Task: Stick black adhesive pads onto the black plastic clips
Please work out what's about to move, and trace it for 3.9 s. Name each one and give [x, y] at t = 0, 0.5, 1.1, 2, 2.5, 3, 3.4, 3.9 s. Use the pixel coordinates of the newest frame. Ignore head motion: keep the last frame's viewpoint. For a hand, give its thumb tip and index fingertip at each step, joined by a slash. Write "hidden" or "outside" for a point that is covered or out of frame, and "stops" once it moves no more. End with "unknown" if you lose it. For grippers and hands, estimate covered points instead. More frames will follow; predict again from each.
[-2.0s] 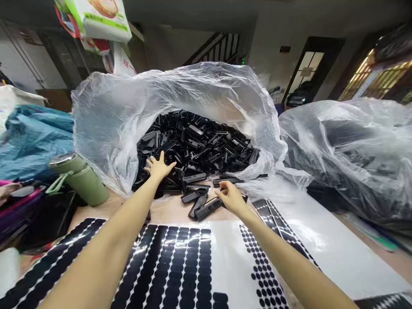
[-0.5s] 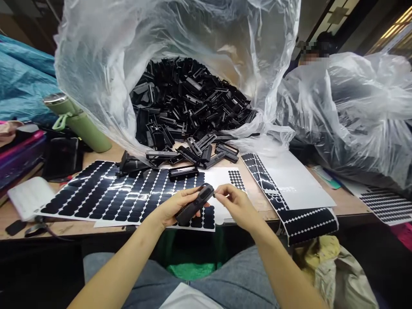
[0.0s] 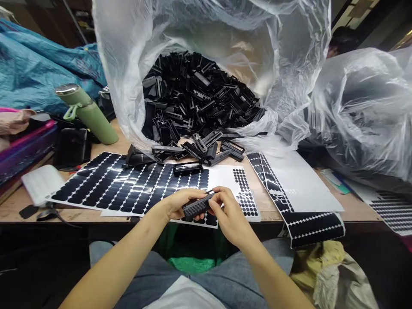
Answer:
black plastic clip: [198, 207] [199, 209] [200, 195] [203, 204] [203, 207] [205, 209] stops
oblong black adhesive pad: hidden hidden hidden [217, 203] [218, 206] [218, 208] [219, 210] [220, 211]
left hand: [208, 195]/[211, 201] [208, 196]/[211, 202] [201, 191]/[204, 190] [203, 196]/[206, 206] [205, 198]/[207, 209] [206, 199]/[208, 211] [205, 200]/[207, 213] [207, 203]/[207, 214]
right hand: [213, 200]/[212, 207] [212, 202]/[212, 204] [215, 206]/[216, 207] [226, 199]/[234, 197] [226, 203]/[235, 202] [227, 206]/[236, 206] [229, 206]/[238, 207] [230, 209]/[241, 209]

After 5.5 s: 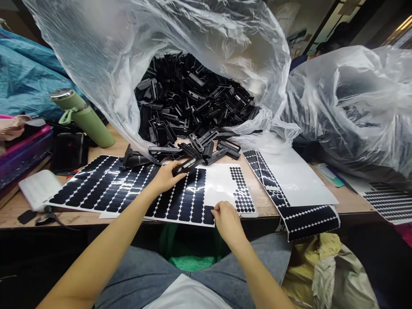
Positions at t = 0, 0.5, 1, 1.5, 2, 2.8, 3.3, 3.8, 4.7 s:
black plastic clip: [185, 167] [200, 191] [203, 193] [206, 197] stops
oblong black adhesive pad: hidden [206, 211] [211, 203] [204, 204] [204, 206] [205, 208] [204, 209] [202, 208] [203, 204]
left hand: [187, 174]/[185, 166] [197, 188]/[198, 188] [198, 189]/[201, 191] [206, 192]/[208, 193] [208, 195]/[209, 196] [209, 196]/[210, 197] [209, 197]/[211, 197] [207, 197]/[209, 198] [206, 194]/[209, 197]
right hand: [215, 210]/[215, 212] [215, 207]/[214, 211] [218, 199]/[219, 204] [212, 200]/[213, 207] [212, 202]/[214, 209] [215, 204]/[214, 211] [215, 205]/[213, 211] [220, 199]/[227, 196] [221, 198]/[219, 203]

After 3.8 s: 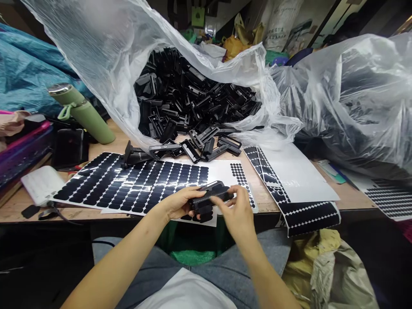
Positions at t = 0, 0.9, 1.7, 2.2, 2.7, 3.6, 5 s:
black plastic clip: [165, 150] [165, 150] [165, 150] [165, 150] [167, 148] [206, 190] [215, 193]
oblong black adhesive pad: hidden hidden hidden [230, 214] [231, 209] [206, 199] [206, 199]
left hand: [207, 192]/[209, 194] [206, 189]/[209, 193] [206, 187]/[207, 187] [203, 252]/[208, 222] [165, 155]/[162, 147] [205, 179]/[213, 180] [209, 186]/[216, 186]
right hand: [220, 195]/[228, 192] [221, 194]/[220, 199] [214, 206]/[212, 211] [240, 213]/[242, 217] [240, 207]/[241, 214] [215, 194]/[214, 199] [215, 197]/[217, 202]

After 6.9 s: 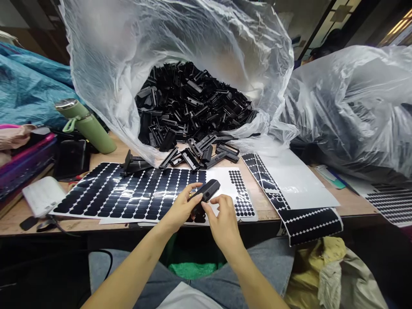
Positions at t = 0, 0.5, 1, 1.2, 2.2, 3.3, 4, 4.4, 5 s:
black plastic clip: [190, 160] [181, 153] [196, 192] [196, 200] [198, 206] [199, 210] [199, 213] [201, 205] [199, 207]
oblong black adhesive pad: hidden [199, 207] [210, 202] [211, 197] [212, 203] [212, 206] [212, 206] [213, 199] [212, 200]
left hand: [204, 194]/[204, 185] [184, 161]/[191, 160] [198, 182]/[199, 189] [203, 189]/[203, 198] [204, 195]/[203, 202] [205, 199]/[202, 205] [206, 200]/[202, 205] [204, 195]/[204, 201] [204, 196]/[204, 203]
right hand: [207, 204]/[209, 204] [208, 205]/[208, 209] [217, 196]/[216, 202] [219, 193]/[218, 200] [220, 198]/[218, 201] [221, 201]/[220, 205] [227, 196]/[235, 194] [241, 190]/[240, 191] [230, 192]/[229, 195]

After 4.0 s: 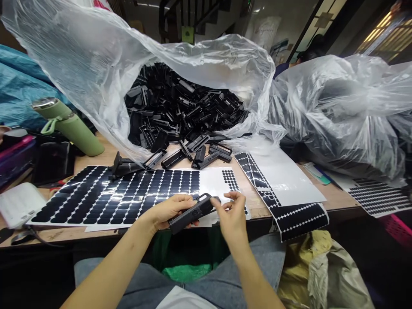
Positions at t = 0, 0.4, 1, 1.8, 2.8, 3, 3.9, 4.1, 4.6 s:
black plastic clip: [173, 159] [173, 159] [173, 159] [173, 159] [173, 159] [174, 158] [202, 203] [201, 205] [203, 207]
oblong black adhesive pad: hidden hidden hidden hidden [206, 221] [206, 220] [193, 211] [193, 213] [194, 215]
left hand: [198, 201]/[195, 207] [197, 196]/[197, 203] [196, 197]/[197, 204] [200, 198]/[198, 204] [197, 261]/[196, 251] [181, 171]/[179, 170] [198, 195]/[199, 200] [200, 196]/[200, 201] [202, 199]/[199, 205]
right hand: [220, 197]/[228, 193] [234, 190]/[234, 191] [223, 192]/[222, 195] [206, 202]/[208, 201] [217, 217]/[218, 221] [215, 218]/[216, 222] [202, 207]/[202, 216] [203, 208]/[203, 217] [205, 210]/[204, 215]

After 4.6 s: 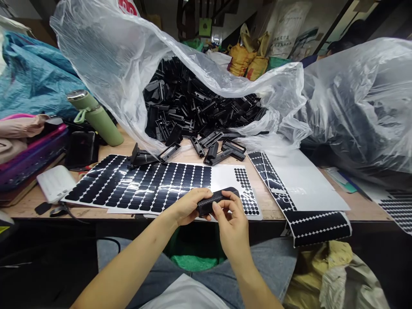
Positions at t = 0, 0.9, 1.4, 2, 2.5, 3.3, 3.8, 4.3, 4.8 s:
black plastic clip: [169, 152] [169, 152] [169, 152] [169, 152] [172, 150] [188, 174] [195, 191] [200, 192] [202, 192]
oblong black adhesive pad: hidden hidden hidden hidden hidden [199, 178] [196, 191] [198, 194] [199, 195]
small round black pad: hidden [236, 200] [218, 199] hidden hidden hidden hidden hidden hidden
left hand: [216, 194]/[212, 199] [209, 192]/[211, 198] [211, 194]/[212, 199] [206, 218]/[208, 212] [176, 157]/[176, 156] [185, 172]/[187, 175] [200, 182]/[201, 188] stops
right hand: [218, 204]/[216, 209] [239, 198]/[238, 202] [223, 198]/[222, 204] [231, 199]/[236, 197] [211, 182]/[213, 180] [205, 176]/[205, 179] [205, 187]/[205, 194] [207, 189]/[208, 197] [209, 190]/[210, 192]

